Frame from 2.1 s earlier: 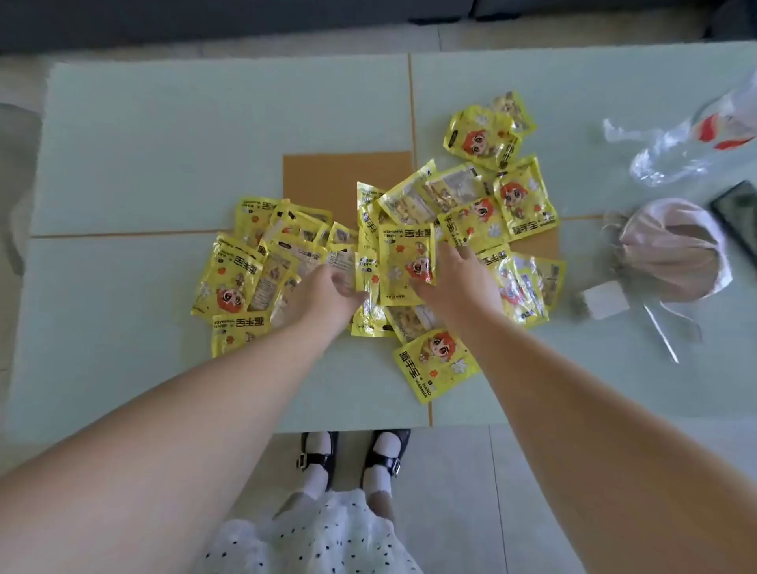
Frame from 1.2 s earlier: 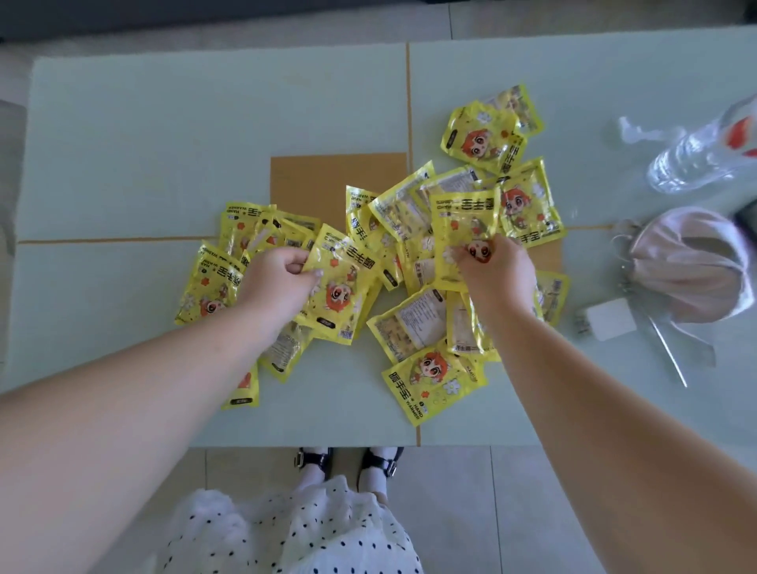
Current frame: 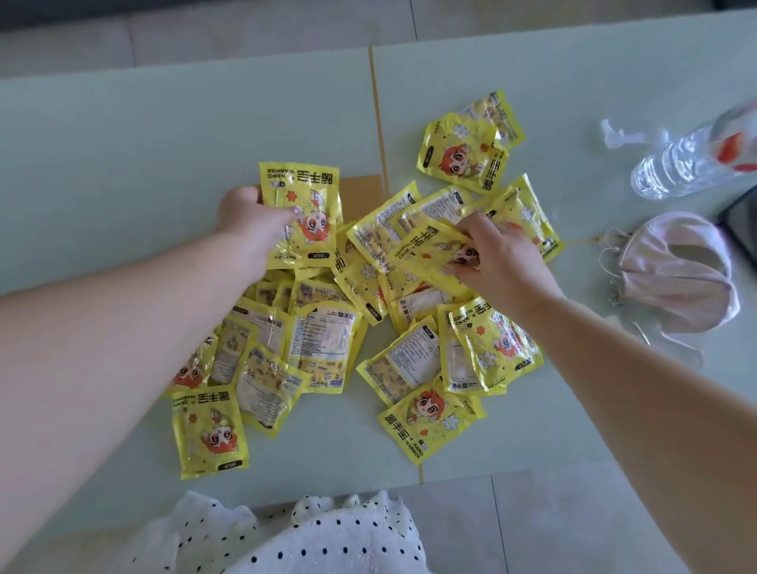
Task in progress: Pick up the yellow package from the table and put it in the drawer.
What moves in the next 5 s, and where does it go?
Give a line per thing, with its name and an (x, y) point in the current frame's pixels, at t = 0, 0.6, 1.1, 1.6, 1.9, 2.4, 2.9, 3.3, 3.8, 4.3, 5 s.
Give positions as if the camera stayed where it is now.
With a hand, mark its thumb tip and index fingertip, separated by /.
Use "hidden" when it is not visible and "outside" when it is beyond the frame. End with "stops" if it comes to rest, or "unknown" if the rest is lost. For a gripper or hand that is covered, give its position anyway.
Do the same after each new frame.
bunch of yellow hand warmer packets: (300, 217) (388, 211) (402, 218) (365, 220) (439, 304) outside outside outside outside outside outside
bunch of yellow hand warmer packets: (440, 257) (506, 235) (499, 234) (536, 241) (566, 335) outside outside outside outside outside outside
left hand: (301, 212)/(287, 203) (385, 202)/(377, 190) (398, 198)/(385, 184) (359, 205)/(336, 181) (465, 288)/(395, 228) outside/(614, 548) outside outside outside outside outside
right hand: (447, 271)/(459, 232) (509, 238)/(528, 214) (501, 245)/(522, 225) (529, 236)/(555, 227) (559, 337)/(563, 326) outside outside outside outside outside outside

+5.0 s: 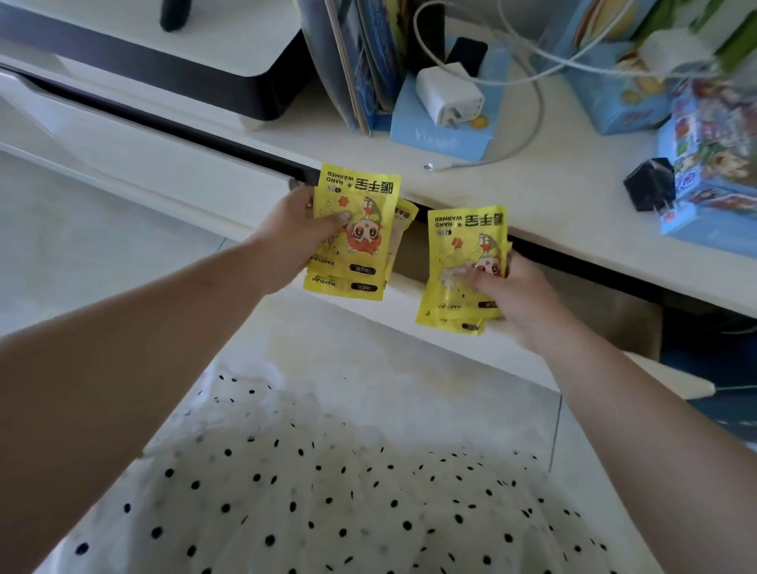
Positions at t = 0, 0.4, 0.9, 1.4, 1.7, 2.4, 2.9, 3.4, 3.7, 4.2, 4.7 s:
bunch of yellow hand warmer packets: (354, 232) (363, 270) (348, 315) (357, 265) (364, 268) (359, 270) (365, 268) (356, 265) stops
bunch of yellow hand warmer packets: (465, 269) (459, 295) (428, 348) (417, 287) (415, 285) (449, 292) (443, 296) (445, 301) (432, 295) stops
wooden drawer with white front: (509, 302) (497, 318) (477, 352) (441, 322) stops
left hand: (346, 215)/(344, 206) (362, 255)/(362, 247) (350, 306)/(353, 300) (354, 247)/(343, 236) (360, 262)/(351, 220) (400, 321)/(421, 282) (347, 289)/(381, 268) (395, 332)/(432, 307) (424, 309)/(432, 288) unknown
right hand: (452, 269)/(461, 256) (450, 287)/(450, 283) (422, 335)/(419, 337) (407, 280)/(417, 279) (408, 276)/(428, 280) (449, 291)/(459, 295) (458, 300)/(456, 296) (463, 304)/(485, 299) (464, 285)/(478, 282) (241, 214)/(309, 130) unknown

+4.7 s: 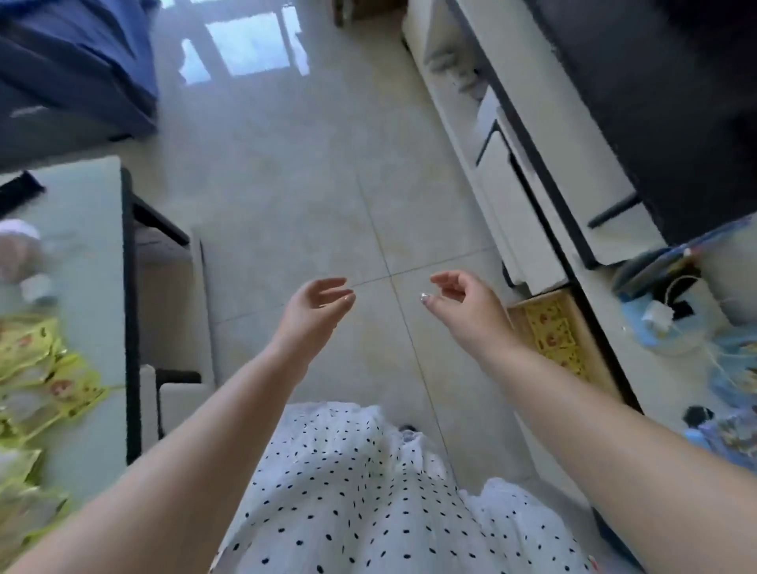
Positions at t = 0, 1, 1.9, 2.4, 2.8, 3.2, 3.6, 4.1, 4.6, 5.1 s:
bunch of yellow hand warmer packets: hidden (9, 411) (81, 388) outside outside outside outside outside (38, 501) (11, 503)
left hand: (353, 295)/(348, 279) outside outside outside outside outside outside outside outside outside
right hand: (421, 293)/(429, 278) (14, 415)/(38, 386) (68, 400)/(87, 360) outside outside outside outside outside (31, 511)/(37, 502) (6, 509)/(9, 497)

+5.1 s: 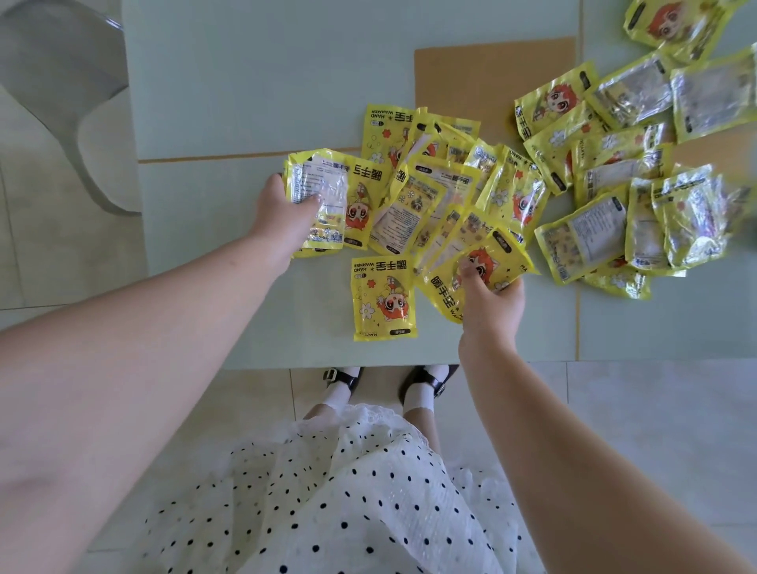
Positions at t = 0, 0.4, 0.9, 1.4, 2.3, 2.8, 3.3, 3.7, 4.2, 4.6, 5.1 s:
bunch of yellow hand warmer packets: (330, 202) (375, 192) (588, 480) outside outside outside outside outside stops
bunch of yellow hand warmer packets: (473, 263) (538, 286) outside outside outside outside outside outside outside outside outside
left hand: (314, 190)/(301, 187) (371, 181)/(354, 166) (594, 475)/(592, 459) outside outside outside outside outside outside outside outside
right hand: (467, 259)/(481, 259) (538, 276)/(562, 285) outside outside outside outside outside outside outside outside outside

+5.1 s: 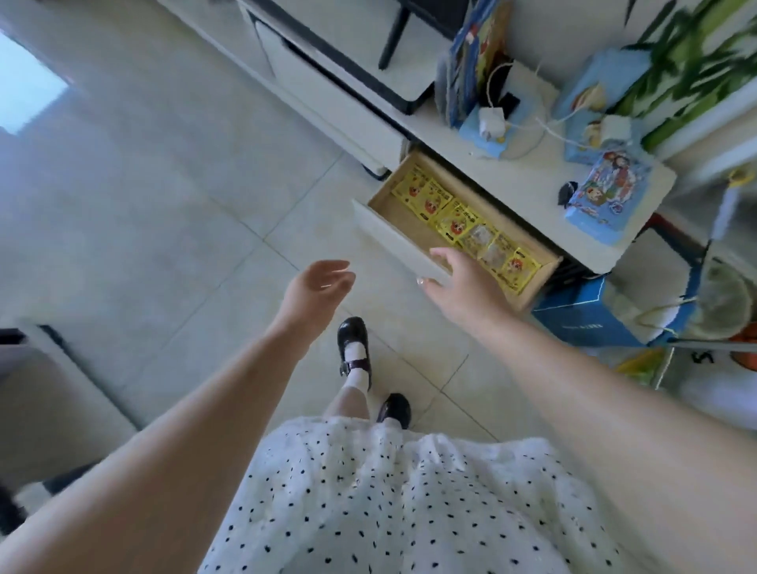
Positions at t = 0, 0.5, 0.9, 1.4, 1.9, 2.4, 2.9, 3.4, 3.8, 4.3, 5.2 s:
left hand: (353, 276)/(351, 263) outside outside outside outside outside outside outside outside outside outside
right hand: (421, 272)/(432, 243) outside/(12, 423) outside outside outside outside outside outside outside outside outside

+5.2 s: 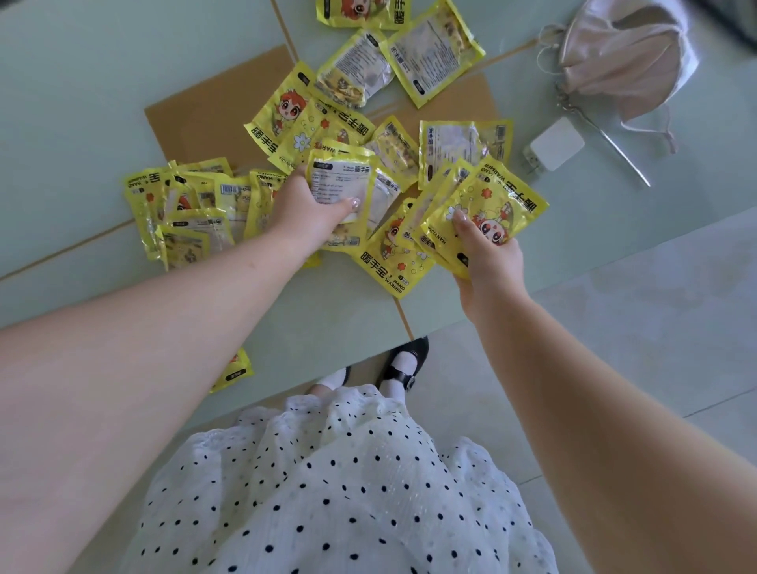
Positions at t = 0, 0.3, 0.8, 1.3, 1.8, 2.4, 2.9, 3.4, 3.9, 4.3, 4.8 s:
bunch of yellow hand warmer packets: (343, 199) (313, 206) (338, 250) (529, 561) outside outside outside outside outside outside outside
bunch of yellow hand warmer packets: (475, 215) (468, 224) (484, 320) outside outside outside outside outside outside outside outside
left hand: (357, 195)/(332, 178) (326, 197)/(300, 190) (364, 251)/(345, 228) (530, 563)/(537, 524) outside outside outside outside outside outside outside
right hand: (451, 212)/(468, 219) (442, 217)/(463, 223) (457, 302)/(476, 299) outside outside outside outside outside outside outside outside

